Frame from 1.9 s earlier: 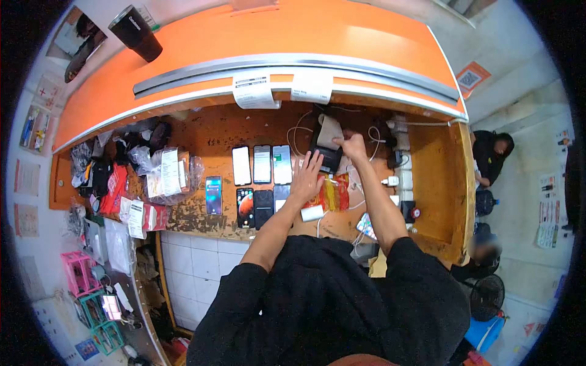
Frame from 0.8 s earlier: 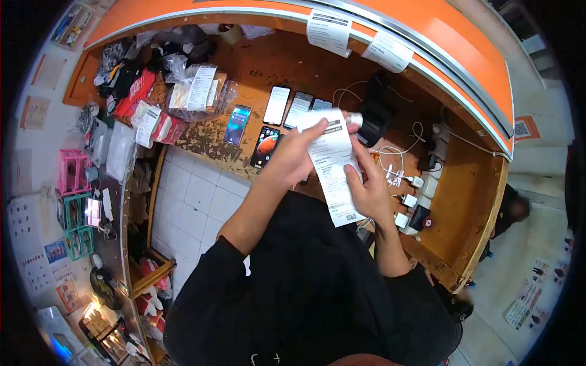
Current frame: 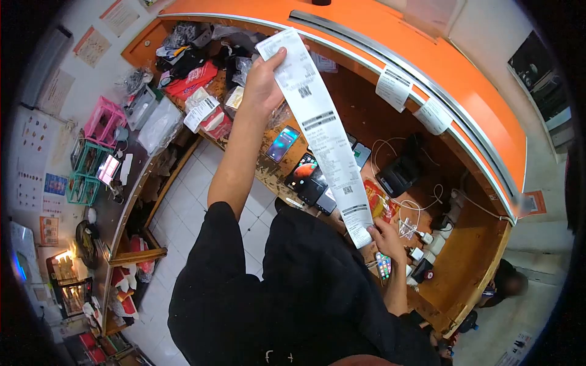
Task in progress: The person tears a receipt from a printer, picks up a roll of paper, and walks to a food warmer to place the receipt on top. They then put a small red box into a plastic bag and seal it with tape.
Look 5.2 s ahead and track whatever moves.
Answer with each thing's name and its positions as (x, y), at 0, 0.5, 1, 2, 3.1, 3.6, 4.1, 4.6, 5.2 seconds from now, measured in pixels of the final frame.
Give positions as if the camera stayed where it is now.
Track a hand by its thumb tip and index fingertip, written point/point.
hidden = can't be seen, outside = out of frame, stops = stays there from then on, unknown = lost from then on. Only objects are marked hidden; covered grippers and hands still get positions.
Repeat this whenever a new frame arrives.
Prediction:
long printed receipt: (324, 137) (322, 137) (312, 116) (207, 33) outside (219, 20) (265, 74) (308, 129) (292, 140)
left hand: (286, 49)/(297, 40) (286, 58)/(289, 38) (284, 77)/(286, 59) (183, 32)/(189, 26) (164, 132)/(154, 129) (220, 32)/(219, 33) (255, 38)/(266, 30) (277, 68)/(288, 62) (252, 99)/(254, 90)
right hand: (370, 229)/(371, 229) (365, 233)/(362, 224) (342, 156)/(339, 155) (222, 35)/(230, 35) outside (211, 11)/(221, 12) (273, 113)/(276, 113) (333, 174)/(335, 170) (364, 225)/(366, 222)

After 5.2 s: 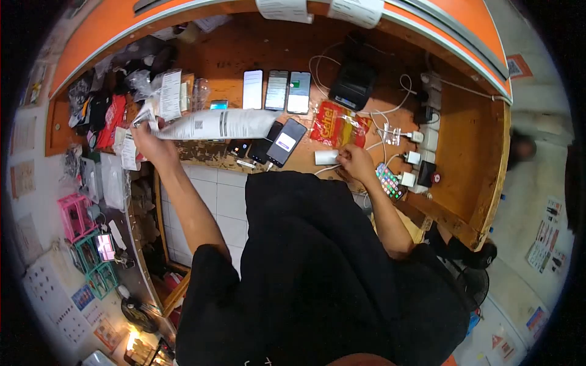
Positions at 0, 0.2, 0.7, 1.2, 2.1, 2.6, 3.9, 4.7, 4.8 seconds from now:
long printed receipt: (211, 124) (249, 157) (305, 167) (301, 161) (300, 171) (301, 171) (292, 186) (224, 196) (198, 192)
white paper roll: (327, 157) (324, 158) (326, 154) (310, 136) (313, 144) (315, 142) (303, 158) (211, 173) (187, 170)
left hand: (145, 120)/(142, 110) (206, 102)/(216, 116) (327, 147)/(322, 149) (301, 127)/(309, 141) (304, 139)/(306, 146) (304, 137)/(309, 144) (293, 150)/(307, 161) (214, 162)/(233, 167) (188, 156)/(208, 163)
right hand: (341, 158)/(342, 153) (333, 166)/(328, 150) (330, 164)/(330, 143) (317, 151)/(322, 134) (320, 163)/(328, 152) (332, 153)/(339, 142) (307, 174)/(307, 166) (203, 169)/(208, 175) (180, 161)/(182, 166)

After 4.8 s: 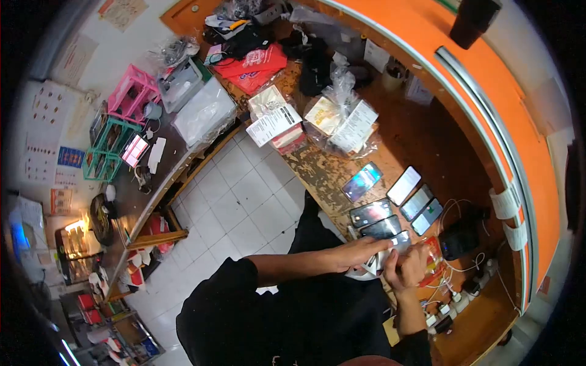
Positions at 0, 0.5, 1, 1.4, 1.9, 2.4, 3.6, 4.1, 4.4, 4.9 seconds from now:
long printed receipt: (366, 269) (307, 193) (311, 185) (301, 184) (300, 189) (319, 185) (272, 156) (283, 151) (291, 145) (300, 140)
white paper roll: (388, 255) (339, 179) (344, 175) (332, 174) (329, 187) (343, 183) (227, 141) (243, 129) (253, 120) (273, 107)
bag of red food boxes: (277, 121) (277, 121) (277, 121) (277, 121) (277, 121) (277, 121) (250, 92) outside outside outside
left hand: (390, 240)/(392, 255) (337, 169)/(337, 192) (342, 169)/(337, 188) (332, 163)/(331, 181) (330, 180)/(323, 195) (333, 194)/(342, 183) (226, 138)/(226, 136) (242, 127)/(242, 127) (254, 116)/(253, 116) (272, 106)/(273, 103)
right hand: (396, 249)/(399, 259) (329, 191)/(334, 175) (331, 185)/(332, 173) (323, 187)/(322, 173) (316, 195)/(333, 191) (342, 198)/(354, 202) (249, 80)/(256, 84) outside outside outside

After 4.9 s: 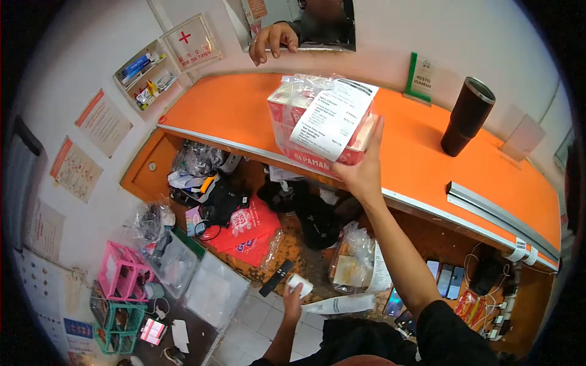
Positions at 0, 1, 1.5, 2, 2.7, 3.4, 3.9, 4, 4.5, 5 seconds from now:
long printed receipt: (341, 305) (457, 331) (496, 330) (464, 280) hidden hidden (442, 291) (443, 292) (451, 296) (466, 311)
white paper roll: (299, 285) (466, 310) (504, 311) (499, 291) (491, 291) (503, 272) (500, 272) (500, 271) (492, 271) (495, 271)
bag of red food boxes: (322, 124) (500, 154) (500, 154) hidden hidden hidden hidden hidden hidden hidden
black receipt printer: (487, 274) (487, 274) (487, 274) (490, 271) (483, 280) (480, 283) stops
left hand: (299, 285)/(296, 280) (469, 319)/(466, 304) (505, 318)/(502, 305) (492, 279)/(499, 267) (498, 274)/(501, 259) (490, 274)/(488, 269) (492, 275)/(491, 272) (489, 280)/(487, 277) (491, 279)/(494, 265) (495, 276)/(496, 263)
right hand: (331, 161)/(380, 118) (464, 323)/(472, 308) (501, 323)/(504, 320) (497, 298)/(502, 296) (491, 297)/(494, 294) (506, 274)/(504, 266) (504, 275)/(500, 270) (503, 275)/(499, 271) (496, 280)/(496, 275) (496, 278)/(496, 271)

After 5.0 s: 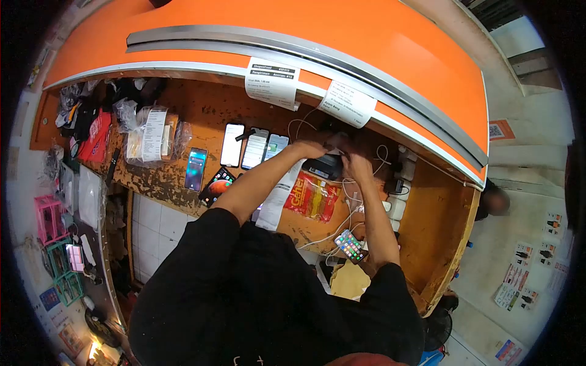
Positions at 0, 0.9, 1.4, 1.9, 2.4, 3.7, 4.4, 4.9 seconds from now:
long printed receipt: (279, 195) (291, 188) (291, 191) (288, 192) (288, 208) stops
left hand: (334, 151)/(338, 133) (333, 147)/(342, 138) (325, 138)/(340, 130) (323, 146)/(331, 139) (322, 159)/(326, 154) (319, 162)/(322, 158) (315, 160)/(319, 155) (318, 164)/(321, 159)
right hand: (343, 157)/(343, 146) (351, 158)/(352, 153) (342, 157)/(344, 150) (336, 161)/(337, 155) (330, 144)/(333, 131) (336, 142)/(337, 131) (335, 149)/(341, 132) (338, 147)/(343, 133)

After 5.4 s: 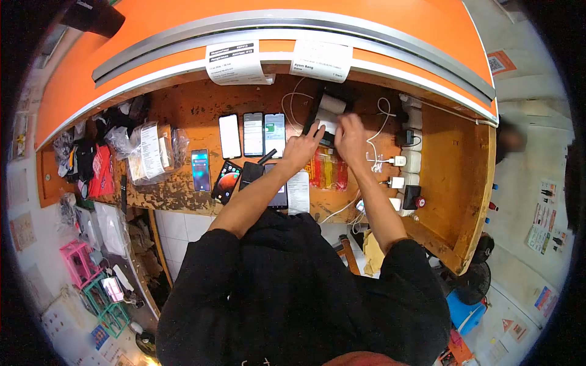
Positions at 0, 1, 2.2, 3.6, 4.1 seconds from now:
long printed receipt: (299, 190) (306, 182) (307, 179) (216, 205) (202, 192)
left hand: (311, 142)/(320, 127) (314, 111)/(307, 109) (302, 116)/(295, 105) (164, 182)/(177, 162) (160, 191)/(171, 174)
right hand: (339, 125)/(341, 121) (344, 119)/(346, 126) (347, 125)/(349, 125) (255, 210)/(256, 207) (273, 219)/(270, 214)

